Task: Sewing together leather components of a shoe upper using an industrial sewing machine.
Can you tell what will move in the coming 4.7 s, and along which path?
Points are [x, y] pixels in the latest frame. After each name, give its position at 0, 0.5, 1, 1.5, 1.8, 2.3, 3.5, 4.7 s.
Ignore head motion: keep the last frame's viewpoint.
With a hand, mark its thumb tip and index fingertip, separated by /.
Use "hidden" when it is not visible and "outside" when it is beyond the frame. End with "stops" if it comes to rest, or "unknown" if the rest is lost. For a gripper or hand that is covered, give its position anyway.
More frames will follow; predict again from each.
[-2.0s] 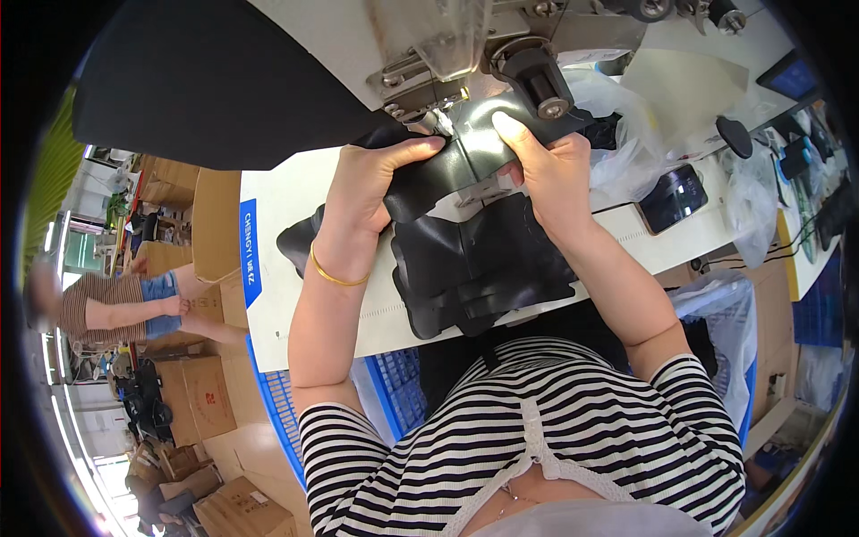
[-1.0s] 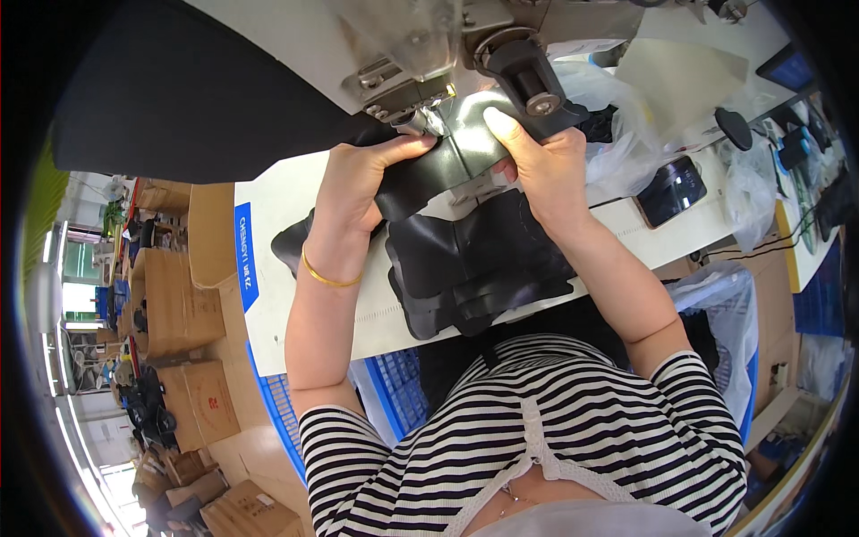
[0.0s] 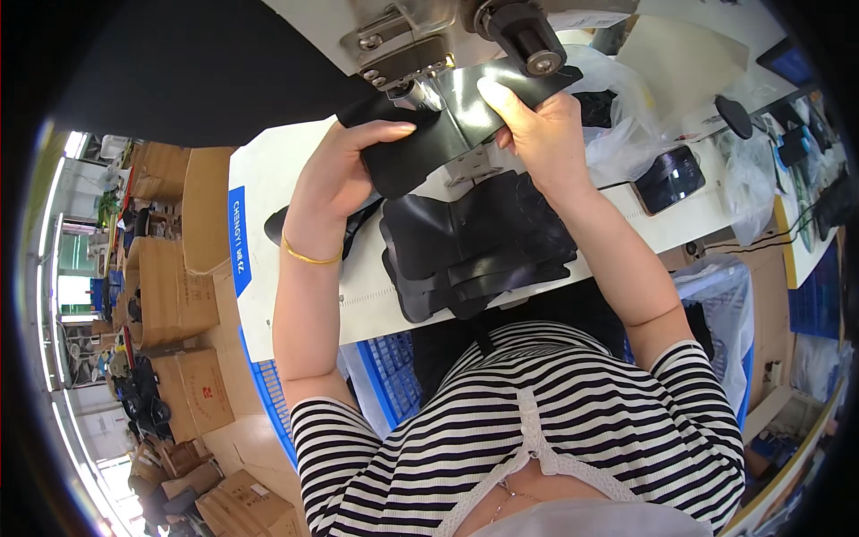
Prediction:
black leather shoe upper: [454, 124] [482, 201] [483, 206] [479, 210] [477, 213] [477, 215] [449, 127] [451, 120]
small black tab: hidden [487, 227] [489, 231] [485, 234] [479, 231] [480, 231] [437, 118] hidden
left hand: [397, 123]/[403, 111] [462, 217]/[457, 191] [475, 224]/[464, 196] [476, 228]/[460, 200] [463, 220]/[449, 200] [470, 230]/[458, 200] [423, 111]/[417, 108] [410, 109]/[416, 103]
right hand: [484, 88]/[484, 96] [504, 209]/[501, 187] [505, 225]/[502, 193] [502, 231]/[499, 198] [498, 228]/[495, 198] [495, 230]/[493, 205] [502, 90]/[492, 89] [495, 89]/[489, 94]

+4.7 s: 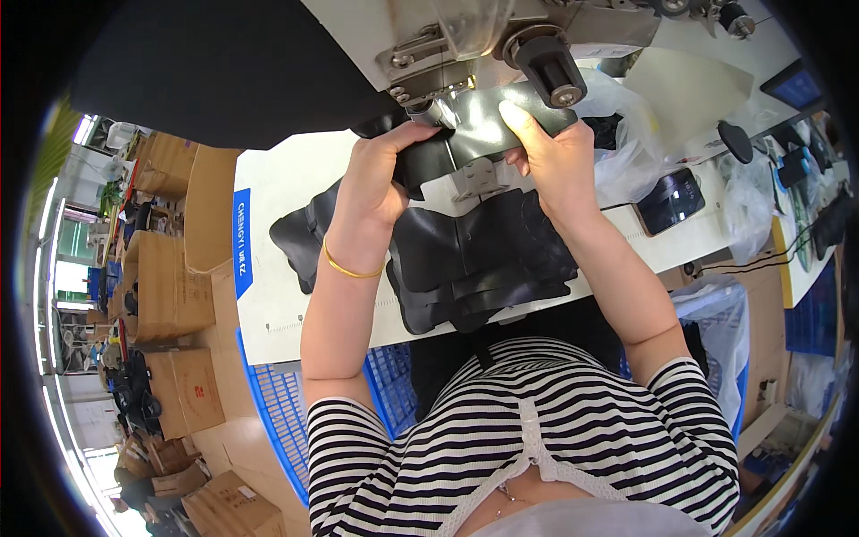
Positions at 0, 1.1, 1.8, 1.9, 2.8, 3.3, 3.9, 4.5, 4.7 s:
black leather shoe upper: [463, 137] [328, 229] stops
black leather shoe upper: [463, 244] [463, 244] [482, 262] [483, 262] [474, 265] [501, 271] [498, 260] stops
left hand: [424, 125]/[430, 119] [299, 247]/[293, 248] [448, 255]/[452, 246] [450, 256]/[452, 247] [464, 269]/[460, 256] [487, 283]/[478, 252] [485, 271]/[475, 250] stops
right hand: [508, 110]/[502, 115] [460, 272]/[462, 256] [578, 127]/[582, 123] [577, 126]/[581, 122] [493, 266]/[488, 258] [530, 264]/[510, 243] [513, 275]/[515, 243] stops

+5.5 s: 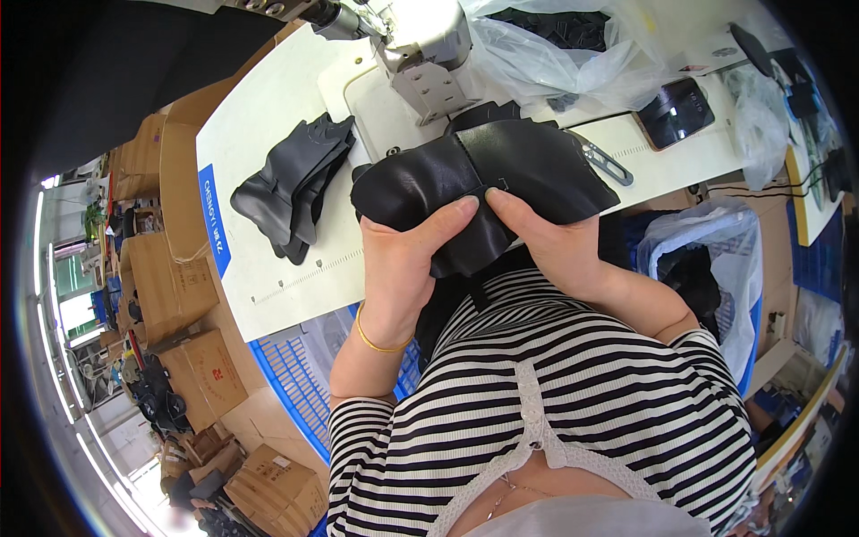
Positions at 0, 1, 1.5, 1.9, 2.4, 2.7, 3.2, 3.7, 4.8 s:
black leather shoe upper: [481, 184] [454, 146] [422, 103] [413, 58] [416, 51] [413, 54] [412, 49] [413, 48] [437, 149]
small black tab: [486, 211] [460, 187] [431, 144] [410, 79] [414, 69] [412, 69] [409, 63] [413, 62] [449, 162]
left hand: [470, 201]/[451, 169] [432, 161]/[416, 125] [397, 111]/[383, 77] [381, 52]/[371, 38] [375, 48]/[370, 37] [372, 46]/[371, 41] [365, 43]/[372, 35] [340, 62]/[353, 47] [430, 158]/[413, 137]
right hand: [497, 199]/[494, 173] [516, 127]/[509, 112] [485, 71]/[484, 63] [461, 14]/[456, 26] [464, 3]/[452, 9] [458, 4]/[450, 9] [447, 0]/[447, 4] outside/[450, 5] [464, 166]/[458, 140]

